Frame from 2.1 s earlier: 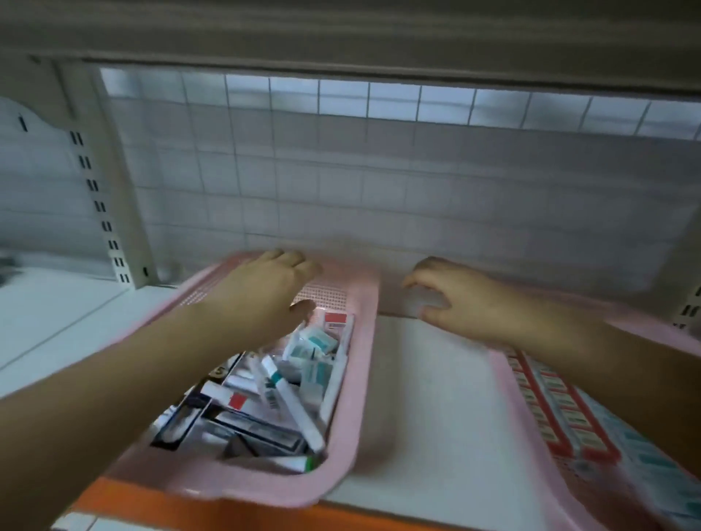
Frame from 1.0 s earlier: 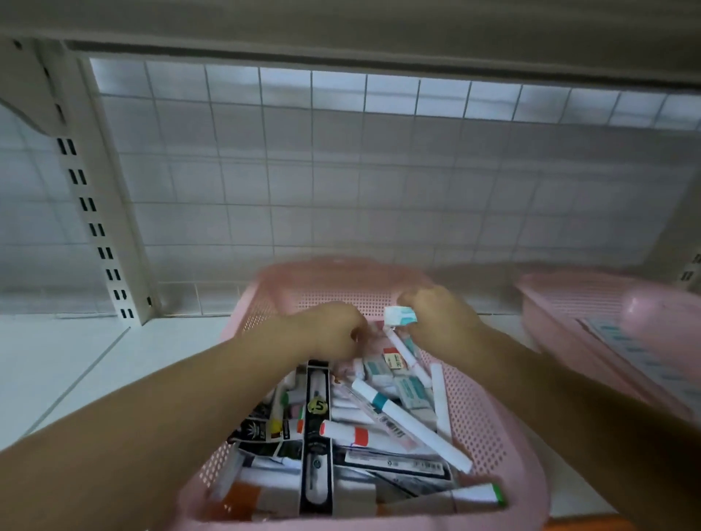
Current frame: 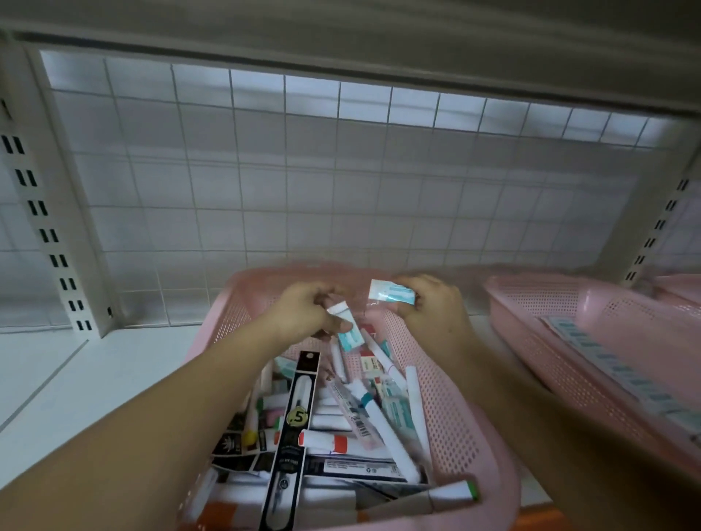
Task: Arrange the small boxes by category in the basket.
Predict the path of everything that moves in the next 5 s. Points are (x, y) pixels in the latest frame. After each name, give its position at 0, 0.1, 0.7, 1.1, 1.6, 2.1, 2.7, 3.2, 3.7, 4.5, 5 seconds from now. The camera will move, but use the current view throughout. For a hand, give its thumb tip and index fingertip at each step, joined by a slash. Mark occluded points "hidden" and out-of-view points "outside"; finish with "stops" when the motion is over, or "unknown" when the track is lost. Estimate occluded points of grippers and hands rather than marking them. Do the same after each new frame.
small white and teal eraser box: (391, 292) (397, 285) (551, 274) (667, 302) (668, 384) (674, 402) (681, 404) (682, 404) (682, 404) (682, 404) hidden
small white and teal eraser box: (346, 325) (347, 307) (491, 279) (617, 299) (639, 329) (642, 334) (661, 344) (694, 351) (673, 386) (677, 390) hidden
left hand: (347, 328)/(356, 296) (348, 310)/(355, 278) (467, 286)/(481, 260) (590, 299)/(599, 281) (610, 329)/(613, 315) (609, 333)/(613, 320) (617, 341)/(624, 329) (647, 342)/(644, 332) (611, 390)/(610, 383) (580, 314)/(571, 296) (343, 335)/(340, 316)
right hand: (391, 297)/(391, 274) (398, 293)/(398, 270) (544, 282)/(531, 254) (651, 309)/(639, 289) (661, 391)/(630, 373) (667, 400)/(638, 393) (671, 397)/(639, 395) (660, 344)/(660, 342) (644, 371)/(628, 370) (611, 329)/(578, 325) (441, 302)/(414, 293)

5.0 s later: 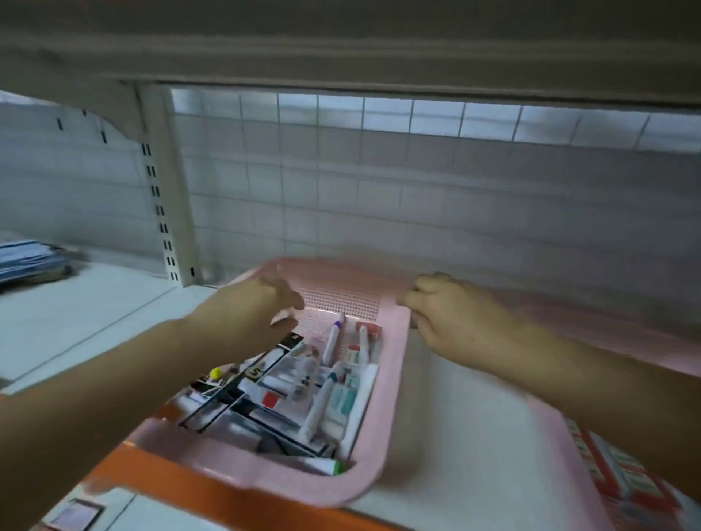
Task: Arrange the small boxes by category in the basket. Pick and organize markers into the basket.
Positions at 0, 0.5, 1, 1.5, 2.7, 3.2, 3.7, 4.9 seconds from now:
white marker with purple band: (333, 339) (325, 311) (316, 283) (241, 281) (246, 290) (227, 275) (238, 283) (231, 280)
white marker with yellow end: hidden hidden (265, 331) (265, 331) (272, 291) (241, 280) stops
white marker with orange band: hidden hidden hidden (232, 338) (232, 338) (225, 344) (272, 286) (234, 278)
left hand: (302, 314)/(314, 300) (254, 347)/(267, 333) (283, 279)/(280, 271) (235, 243)/(240, 255) (271, 264)/(281, 269) (231, 249)/(229, 251) (249, 258)/(249, 255) (240, 255)/(240, 254)
right hand: (411, 308)/(393, 296) (319, 332)/(338, 340) (312, 301)/(324, 312) (276, 314)/(276, 323) (285, 271)/(273, 249) (226, 330)/(233, 333) (270, 295)/(285, 266) (216, 335)/(243, 346)

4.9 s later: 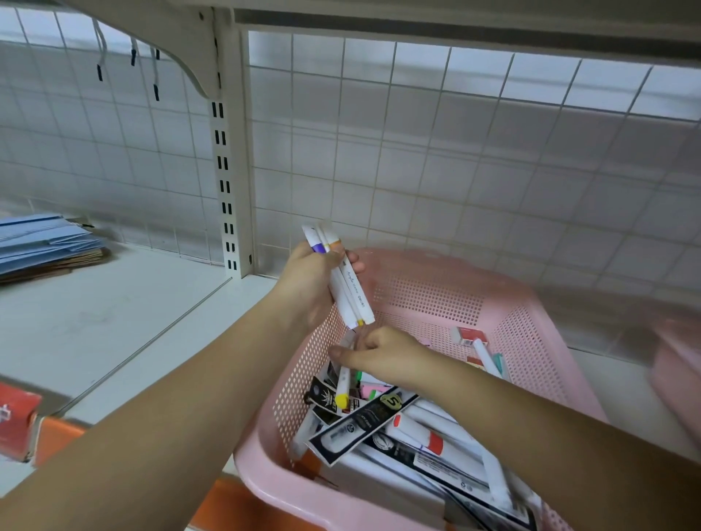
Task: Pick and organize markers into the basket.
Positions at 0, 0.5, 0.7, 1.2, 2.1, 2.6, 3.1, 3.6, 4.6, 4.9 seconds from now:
white marker with purple band: (331, 278) (328, 276) (330, 276) (352, 288) (351, 284) (509, 263) outside outside outside outside
white marker with yellow end: (341, 278) (340, 276) (343, 275) (362, 288) (363, 286) (513, 268) outside outside outside outside
white marker with orange band: (349, 278) (354, 272) (357, 273) (377, 288) (374, 285) (556, 272) outside outside outside outside
white marker with yellow end: (345, 374) (369, 344) (380, 323) (390, 288) (384, 285) (562, 273) outside outside outside outside
left hand: (343, 248)/(347, 247) (344, 244)/(346, 244) (346, 243)/(354, 246) (380, 264)/(379, 246) (381, 266)/(380, 249) (554, 250)/(567, 224) outside unknown
right hand: (322, 347)/(362, 363) (362, 324)/(362, 320) (382, 315)/(376, 308) (381, 280)/(386, 274) (436, 305)/(426, 286) (597, 305)/(572, 280) outside unknown

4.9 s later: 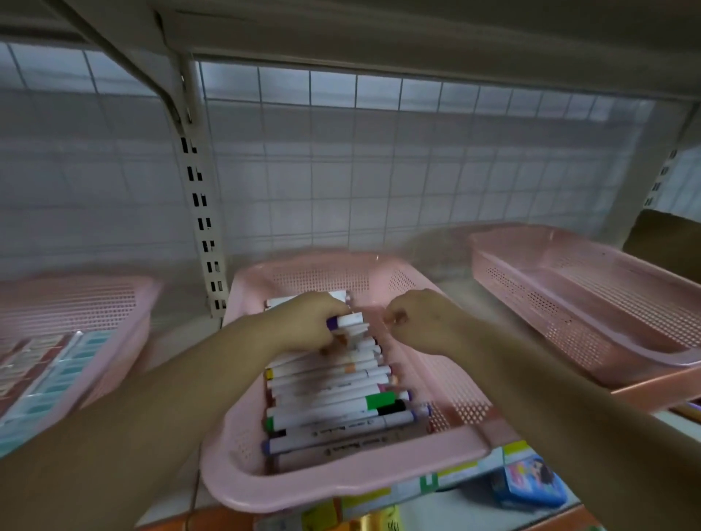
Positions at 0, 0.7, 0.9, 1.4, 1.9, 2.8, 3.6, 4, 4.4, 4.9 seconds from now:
white marker with purple band: (334, 323) (327, 305) (327, 299) (327, 297) (329, 309) (317, 305) (317, 305) (317, 305) (317, 305) hidden
white marker with yellow end: (345, 331) (343, 306) (344, 298) (336, 304) (324, 316) hidden hidden hidden hidden hidden
white marker with orange band: (340, 340) (340, 321) (331, 324) (320, 324) (314, 327) (321, 311) (315, 308) (312, 313) (309, 314) hidden
white marker with yellow end: (334, 349) (328, 335) (317, 344) (310, 335) (314, 335) hidden hidden hidden hidden hidden
left hand: (346, 336)/(344, 333) (344, 321)/(347, 314) (346, 312)/(347, 312) (336, 308)/(326, 310) (333, 310)/(328, 281) (313, 312)/(322, 295) (298, 301)/(307, 297) (298, 303)/(310, 302) (304, 293)/(306, 296) (212, 281)/(233, 259)
right hand: (394, 322)/(381, 326) (396, 325)/(385, 329) (397, 326)/(385, 330) (397, 325)/(383, 330) (396, 327)/(383, 334) (395, 329)/(377, 329) (375, 344)/(354, 333) (375, 344)/(344, 327) (374, 341)/(344, 326) (301, 294)/(267, 253)

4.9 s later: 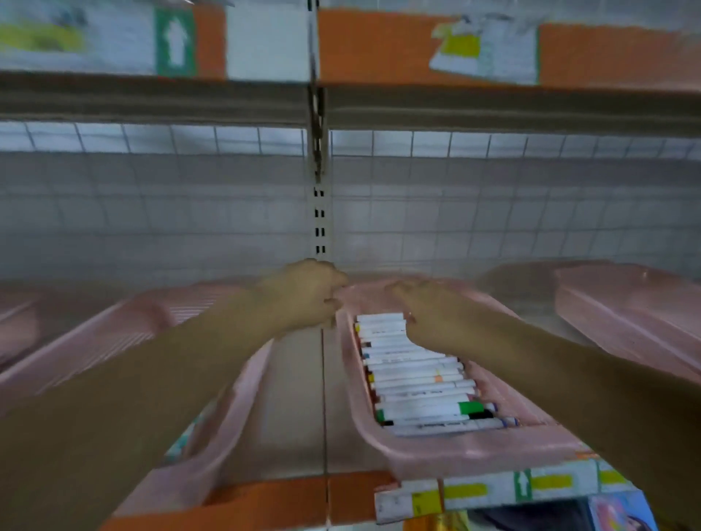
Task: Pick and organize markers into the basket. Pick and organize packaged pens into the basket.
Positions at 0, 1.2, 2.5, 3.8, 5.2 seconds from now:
left hand: (339, 296)/(351, 280) outside outside outside outside
right hand: (410, 311)/(381, 276) outside outside outside outside

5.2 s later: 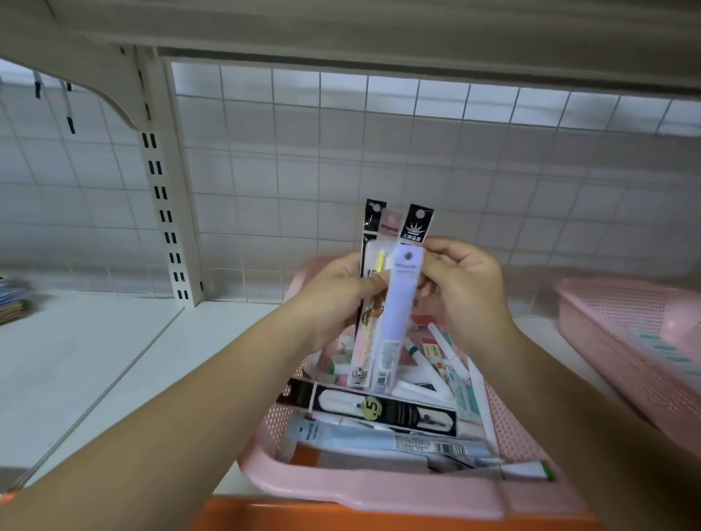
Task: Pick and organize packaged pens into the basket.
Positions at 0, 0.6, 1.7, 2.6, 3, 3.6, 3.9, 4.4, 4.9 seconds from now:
black packaged pen with yellow 5 label: (367, 279) (350, 292) (316, 291) (306, 289) (316, 286) (322, 283) (371, 261) outside outside
pink packaged pen: (373, 298) (356, 308) (326, 301) (314, 296) (323, 293) (329, 288) (386, 269) outside hidden
black and white packaged pen: (407, 257) (373, 281) (336, 278) (326, 281) (339, 289) (343, 292) (390, 268) outside outside
lavender packaged pen: (396, 317) (432, 339) (402, 295) (357, 268) (345, 276) (353, 262) (409, 245) outside outside
left hand: (391, 273)/(404, 268) (375, 276)/(384, 269) (336, 276)/(341, 265) (331, 260)/(327, 257) (345, 264)/(348, 255) (358, 264)/(358, 254) (415, 246)/(418, 240) outside unknown
right hand: (410, 252)/(414, 246) (403, 270)/(402, 251) (429, 284)/(432, 283) (389, 280)/(387, 284) (365, 303)/(366, 351) (379, 294)/(393, 330) (446, 274)/(442, 265) outside unknown

